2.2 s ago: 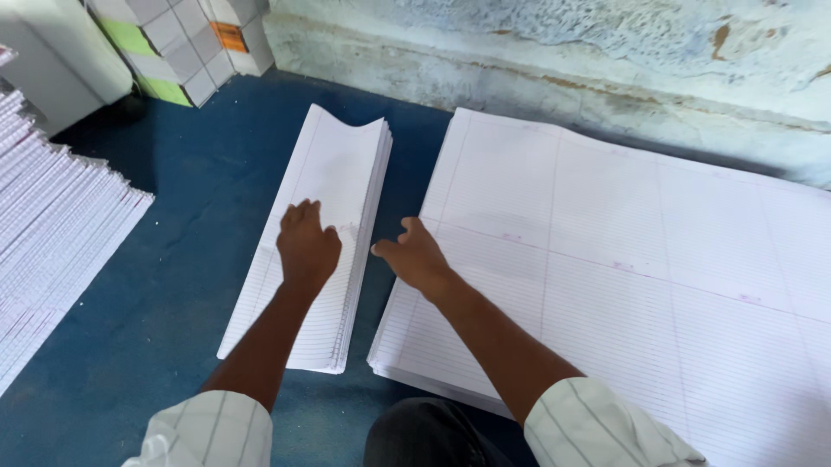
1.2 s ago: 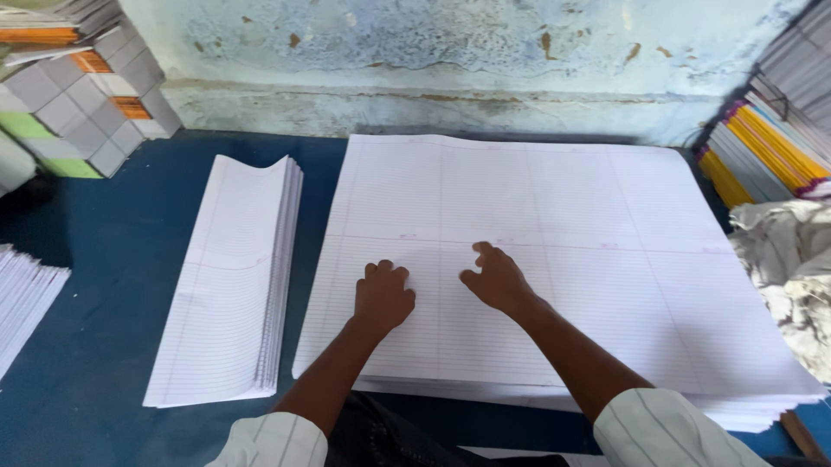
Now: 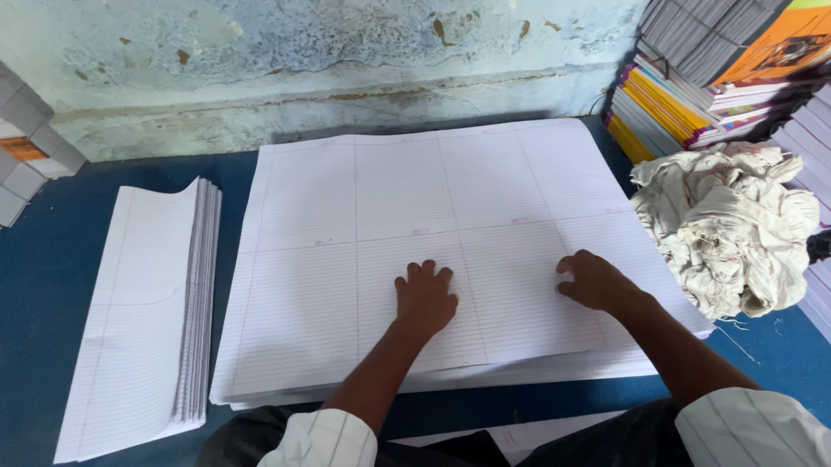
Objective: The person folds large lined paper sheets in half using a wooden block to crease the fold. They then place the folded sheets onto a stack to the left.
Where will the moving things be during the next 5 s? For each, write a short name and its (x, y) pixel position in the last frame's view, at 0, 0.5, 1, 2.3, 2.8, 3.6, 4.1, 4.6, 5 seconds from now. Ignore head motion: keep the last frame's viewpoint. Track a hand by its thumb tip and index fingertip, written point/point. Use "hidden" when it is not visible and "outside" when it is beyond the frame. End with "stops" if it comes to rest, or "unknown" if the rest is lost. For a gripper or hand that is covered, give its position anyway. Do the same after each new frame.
bunch of large lined paper sheets: (438, 235) (438, 235) (437, 235) (439, 234) (439, 234) (446, 235) (453, 235) (468, 230) (460, 229)
left hand: (453, 299)/(445, 277) (501, 307)/(488, 280) (516, 309)/(503, 280) (512, 307)/(506, 283) (513, 307)/(508, 284) (558, 311)/(555, 302) (630, 281)/(621, 291) (585, 248)/(585, 259) (576, 237)/(581, 248)
right hand: (560, 289)/(563, 272) (623, 280)/(628, 270) (668, 296)/(684, 296) (669, 292)/(693, 291) (669, 293)/(693, 292) (691, 317)/(694, 335) (677, 315)/(679, 319) (684, 322)/(683, 325) (673, 338)/(671, 333)

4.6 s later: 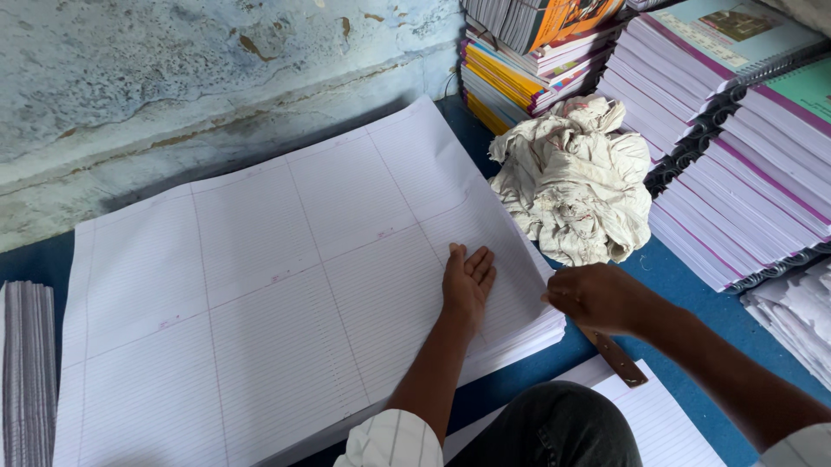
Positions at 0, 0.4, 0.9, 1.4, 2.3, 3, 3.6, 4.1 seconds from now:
left hand: (451, 245)/(463, 250) (440, 235)/(457, 241) (427, 224)/(445, 230) (426, 218)/(442, 226) (475, 208)/(441, 215) (473, 213)/(442, 216) (475, 223)/(436, 194) (483, 215)/(469, 217)
right hand: (545, 299)/(549, 300) (548, 312)/(549, 306) (554, 318)/(547, 313) stops

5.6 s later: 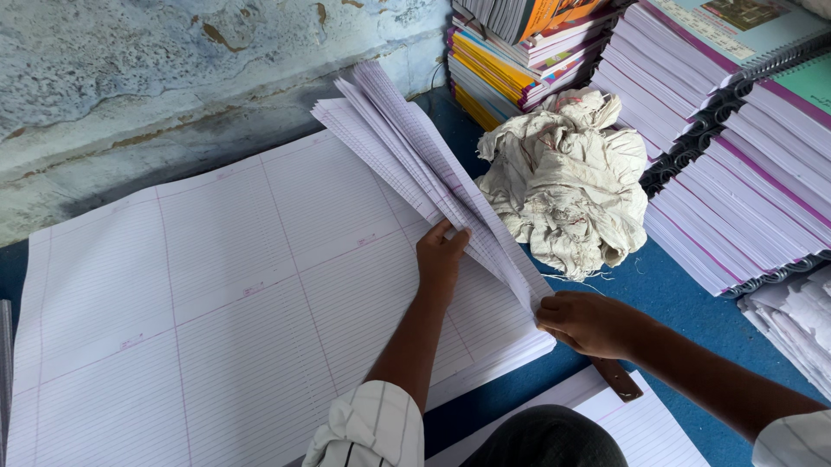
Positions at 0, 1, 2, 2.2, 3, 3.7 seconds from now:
left hand: (468, 231)/(463, 218) (471, 221)/(464, 219) (465, 227)/(468, 242) (462, 224)/(463, 241) (459, 224)/(428, 200) (461, 230)/(438, 214)
right hand: (543, 334)/(545, 329) (543, 334)/(547, 330) (546, 319)/(543, 315) (545, 323)/(570, 323) (497, 255)/(507, 261) (528, 265)/(536, 276)

